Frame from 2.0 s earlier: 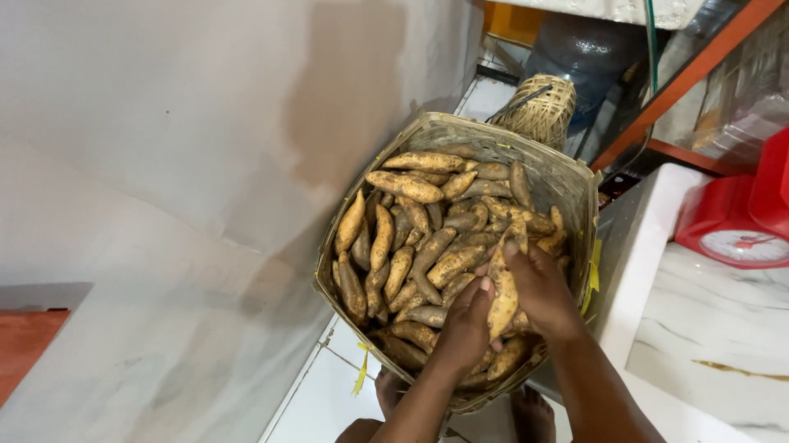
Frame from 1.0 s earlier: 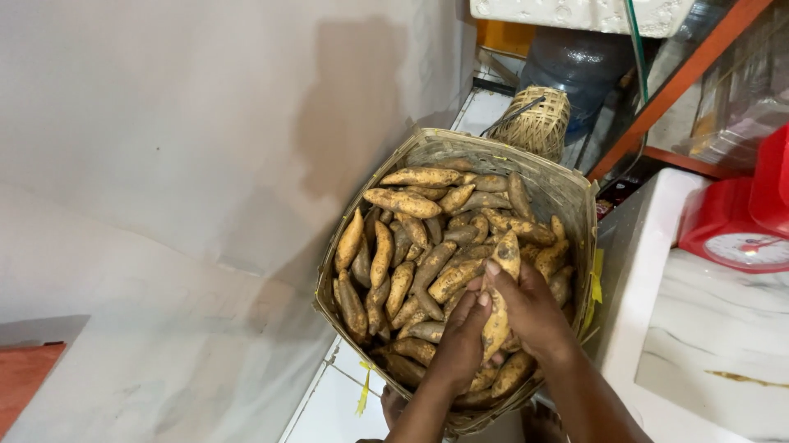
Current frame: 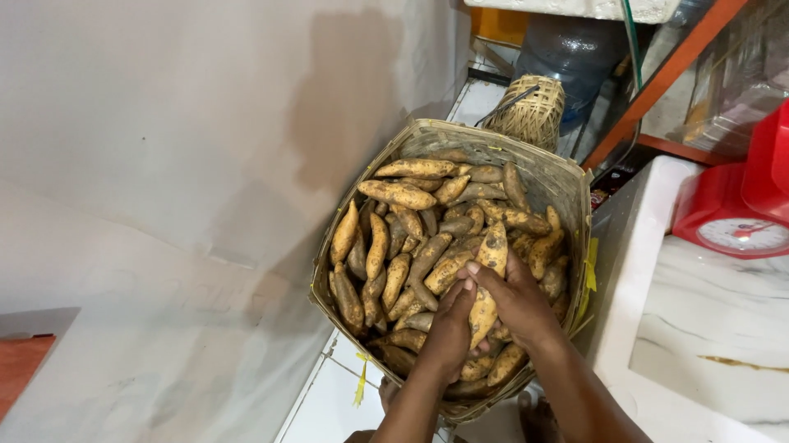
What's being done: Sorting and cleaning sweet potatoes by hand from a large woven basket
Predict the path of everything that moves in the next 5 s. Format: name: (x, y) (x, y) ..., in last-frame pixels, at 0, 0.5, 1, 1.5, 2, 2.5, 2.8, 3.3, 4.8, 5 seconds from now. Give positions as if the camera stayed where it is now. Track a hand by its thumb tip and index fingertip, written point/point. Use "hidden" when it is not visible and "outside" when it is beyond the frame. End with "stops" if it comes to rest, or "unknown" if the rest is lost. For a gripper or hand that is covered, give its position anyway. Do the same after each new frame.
yellow sweet potato with dark spots: (487, 283) (486, 284) (491, 282) (488, 279) (480, 277) (478, 285) (497, 298) stops
left hand: (469, 276)/(477, 264) (469, 280)/(477, 269) (474, 281)/(481, 270) (468, 277)/(490, 271) (459, 279)/(477, 269) (457, 280)/(471, 266) (482, 290)/(483, 271) (467, 283)/(498, 292) (498, 325)/(490, 288) (506, 327)/(494, 295)
right hand: (473, 262)/(509, 243) (470, 265)/(487, 243) (483, 275)/(512, 248) (473, 256)/(463, 258) (472, 266)/(485, 248) (464, 270)/(481, 243) (504, 243)/(476, 277) (494, 257)/(476, 266) (482, 263)/(482, 261) (526, 235)/(488, 264)

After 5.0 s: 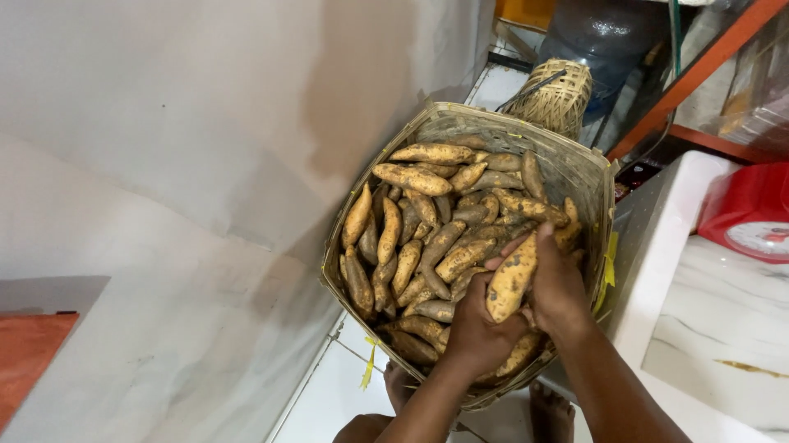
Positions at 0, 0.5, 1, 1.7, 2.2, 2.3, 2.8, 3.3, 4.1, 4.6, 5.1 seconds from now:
yellow sweet potato with dark spots: (508, 285) (511, 287) (512, 289) (480, 282) (482, 285) (482, 285) (489, 288) (487, 296) (488, 295) (490, 299) (491, 309)
left hand: (522, 318)/(510, 285) (522, 324)/(508, 287) (519, 320)/(510, 287) (501, 304)/(486, 270) (501, 310)/(491, 274) (501, 310)/(492, 275) (505, 312)/(499, 286) (498, 328)/(481, 272) (505, 307)/(497, 281) (510, 318)/(511, 283) (504, 328)/(515, 297)
right hand: (547, 225)/(505, 253) (549, 225)/(504, 257) (545, 222)/(505, 256) (528, 245)/(497, 228) (526, 256)/(497, 239) (524, 259)/(496, 239) (527, 255)/(506, 248) (529, 262)/(505, 253) (522, 265)/(507, 251) (518, 278)/(506, 264) (517, 279)/(497, 268)

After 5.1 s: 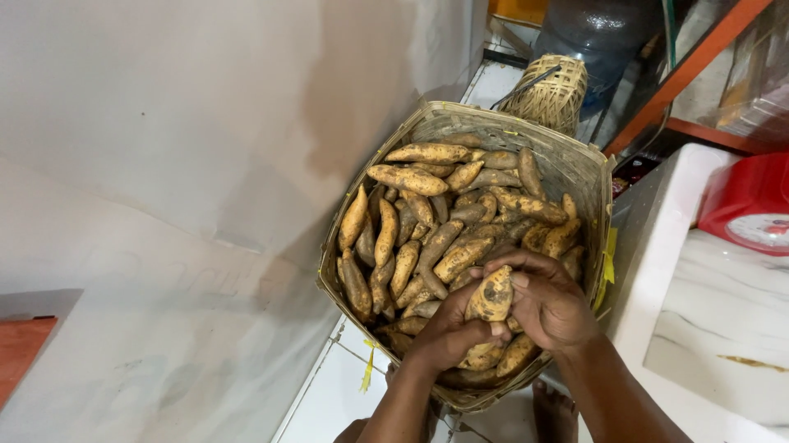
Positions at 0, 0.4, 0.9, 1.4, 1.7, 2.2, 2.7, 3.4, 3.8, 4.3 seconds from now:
yellow sweet potato with dark spots: (487, 308) (487, 315) (487, 297) (487, 309) (487, 315) (476, 319) (465, 322) (464, 320) (462, 302) (464, 298)
left hand: (502, 327)/(513, 295) (498, 339)/(511, 325) (512, 309)/(488, 286) (509, 325)/(489, 261) (509, 333)/(514, 295) (498, 338)/(503, 278) (481, 339)/(469, 285) (479, 344)/(483, 291) (478, 320)/(474, 280) (470, 319)/(462, 291)
right hand: (512, 277)/(492, 267) (509, 285)/(490, 276) (509, 266)/(500, 251) (505, 276)/(491, 262) (510, 277)/(503, 266) (509, 274)/(495, 260) (507, 280)/(489, 269) (513, 258)/(507, 245) (507, 269)/(491, 257) (509, 274)/(489, 261)

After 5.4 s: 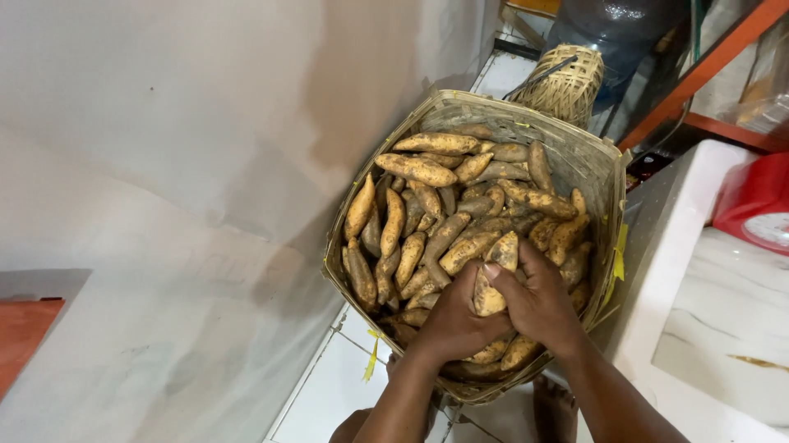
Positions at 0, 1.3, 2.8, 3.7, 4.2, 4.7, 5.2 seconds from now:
yellow sweet potato with dark spots: (492, 284) (513, 281) (465, 267) (504, 292) (498, 284) (500, 285) (505, 270)
left hand: (511, 313)/(496, 278) (528, 315)/(513, 282) (438, 267)/(460, 254) (473, 266)/(505, 273) (470, 263)/(491, 260) (476, 272)/(492, 278) (481, 270)/(503, 274)
right hand: (491, 265)/(490, 263) (558, 224)/(515, 247) (453, 290)/(464, 242) (517, 234)/(496, 236) (493, 252)/(495, 230) (493, 254)/(477, 244) (512, 247)/(483, 244)

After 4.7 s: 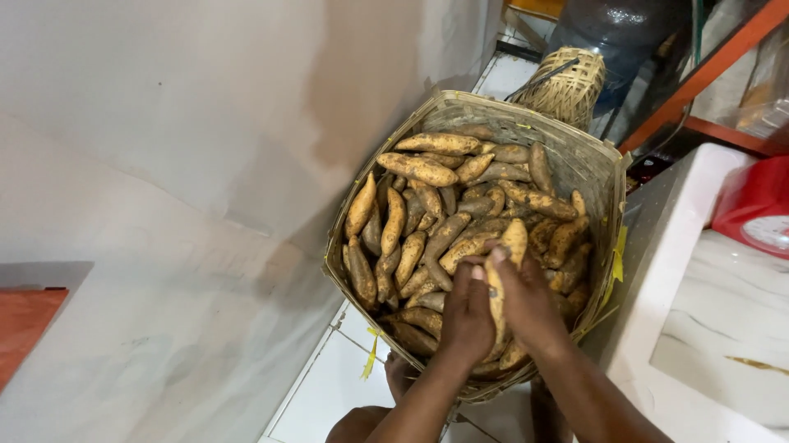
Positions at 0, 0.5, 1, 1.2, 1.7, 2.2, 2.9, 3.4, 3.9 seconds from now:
yellow sweet potato with dark spots: (501, 283) (506, 268) (508, 279) (515, 284) (514, 280) (502, 267) (503, 265) (495, 252) (491, 251)
left hand: (476, 269)/(493, 276) (482, 268)/(503, 272) (494, 277)/(500, 279) (506, 288)/(510, 292) (505, 288)/(507, 289) (495, 272)/(497, 271) (504, 278)/(507, 266) (481, 270)/(493, 265) (485, 272)/(494, 267)
right hand: (493, 252)/(478, 242) (513, 245)/(483, 242) (516, 245)/(484, 258) (536, 233)/(493, 243) (532, 235)/(493, 243) (500, 249)/(488, 238) (505, 245)/(497, 237) (503, 260)/(499, 237) (502, 263)/(498, 239)

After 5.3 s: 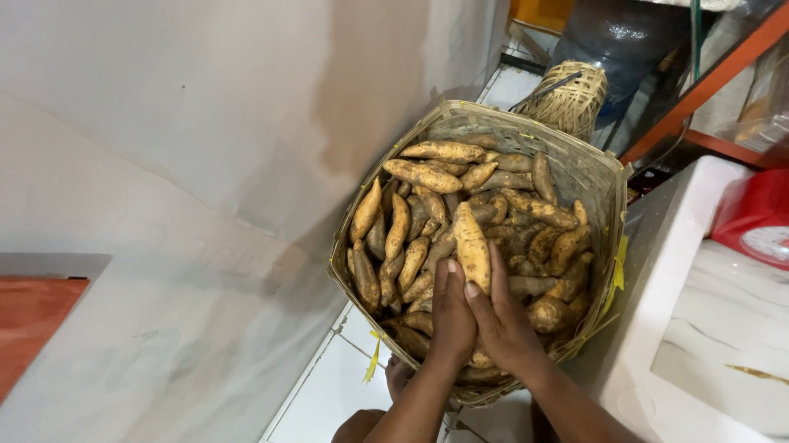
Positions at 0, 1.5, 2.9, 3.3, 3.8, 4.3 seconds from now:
yellow sweet potato with dark spots: (475, 261) (481, 256) (472, 259) (461, 268) (479, 268) (460, 294)
left hand: (454, 262)/(470, 279) (470, 265)/(481, 259) (469, 268)/(461, 249) (463, 253)/(460, 234) (475, 261)/(455, 232) (422, 248)/(443, 238)
right hand: (474, 283)/(492, 239) (515, 260)/(491, 257) (488, 271)/(482, 244) (486, 279)/(476, 252) (498, 271)/(482, 258) (467, 298)/(463, 273)

